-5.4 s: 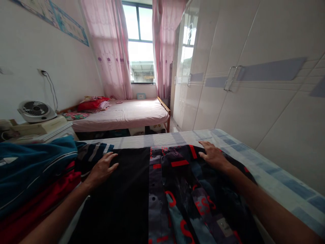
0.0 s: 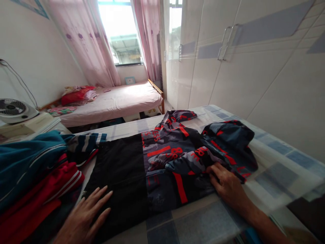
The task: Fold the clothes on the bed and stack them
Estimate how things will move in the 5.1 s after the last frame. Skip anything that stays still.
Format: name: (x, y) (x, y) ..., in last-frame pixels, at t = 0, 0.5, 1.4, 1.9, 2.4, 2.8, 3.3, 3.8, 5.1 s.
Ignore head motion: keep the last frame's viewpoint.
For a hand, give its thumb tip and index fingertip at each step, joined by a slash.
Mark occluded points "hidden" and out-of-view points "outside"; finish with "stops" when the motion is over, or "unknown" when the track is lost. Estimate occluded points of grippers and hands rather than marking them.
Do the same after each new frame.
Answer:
left hand: (109, 208)/(113, 192) (152, 160)/(153, 160) (151, 156)/(152, 145) (131, 138)/(141, 128) (106, 196)/(109, 178) (100, 183)/(104, 168) (86, 218)/(106, 200) (116, 208)/(121, 186) (101, 157)/(109, 152)
right hand: (211, 172)/(207, 173) (212, 173)/(207, 174) (211, 173)/(207, 174) (188, 189)/(177, 177) (206, 175)/(200, 165) (207, 164)/(204, 163) (213, 169)/(207, 168) (186, 180)/(179, 167) unknown

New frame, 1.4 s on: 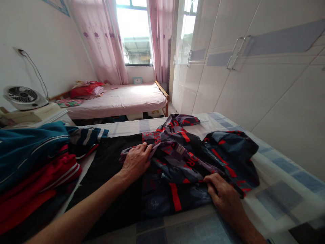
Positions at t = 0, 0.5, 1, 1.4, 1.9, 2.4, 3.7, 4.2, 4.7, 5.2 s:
black jacket with red print: (165, 169) (161, 167) (162, 169) (163, 166) (163, 168) (162, 170) (161, 168) (160, 177) (163, 177) (160, 177)
left hand: (149, 157)/(152, 146) (131, 137)/(142, 128) (100, 193)/(105, 175) (96, 179)/(101, 164) (78, 213)/(99, 197) (109, 207)/(116, 184) (101, 153)/(109, 148) (88, 170)/(103, 163) (117, 173)/(121, 161) (114, 159)/(119, 149)
right hand: (209, 183)/(205, 183) (183, 196)/(174, 182) (203, 184)/(198, 174) (205, 173)/(203, 172) (211, 178)/(205, 177) (182, 187)/(176, 172) unknown

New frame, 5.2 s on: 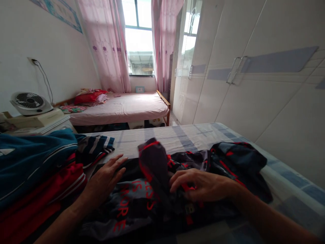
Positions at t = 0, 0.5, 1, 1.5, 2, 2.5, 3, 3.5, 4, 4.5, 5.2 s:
black jacket with red print: (173, 190) (174, 189) (171, 189) (173, 189) (173, 189) (173, 188) (172, 186) (173, 187) (166, 190) (164, 188) (169, 188)
left hand: (124, 169)/(127, 159) (116, 171)/(117, 161) (116, 173)/(116, 159) (138, 183)/(145, 183) (124, 167)/(121, 169) (122, 176)/(124, 163) (129, 190)/(130, 174) (130, 192)/(130, 174) (130, 193)/(130, 175) (130, 190)/(130, 174) (175, 195)/(172, 177)
right hand: (188, 186)/(175, 184) (208, 149)/(200, 147) (210, 153)/(200, 145) (205, 161)/(198, 160) (199, 151)/(196, 151) (187, 152)/(185, 143) (239, 138)/(242, 132) (260, 142)/(258, 141) (213, 175)/(208, 157) (240, 164)/(236, 160) (236, 167)/(227, 168)

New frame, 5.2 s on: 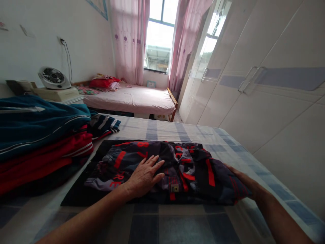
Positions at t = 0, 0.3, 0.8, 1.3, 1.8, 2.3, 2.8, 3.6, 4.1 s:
black jacket with red print: (160, 171) (162, 172) (166, 168) (121, 170) (136, 167) (136, 159) (142, 173) stops
left hand: (164, 175)/(165, 162) (166, 173)/(167, 160) (169, 164)/(170, 157) unknown
right hand: (224, 166)/(217, 166) (217, 166)/(209, 167) (205, 152)/(202, 151) (81, 135)/(95, 144) (138, 138)/(145, 138) (155, 134)/(154, 140) (172, 147)/(171, 151) (161, 137)/(159, 139) (156, 139)/(155, 140)

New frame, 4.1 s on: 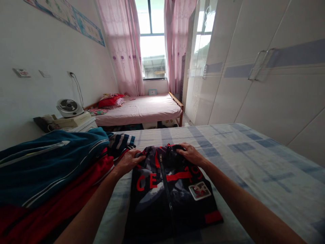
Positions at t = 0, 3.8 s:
black jacket with red print: (169, 190) (221, 142)
left hand: (147, 156)/(145, 158) (130, 163)/(131, 154)
right hand: (176, 150)/(174, 151) (204, 169)/(197, 162)

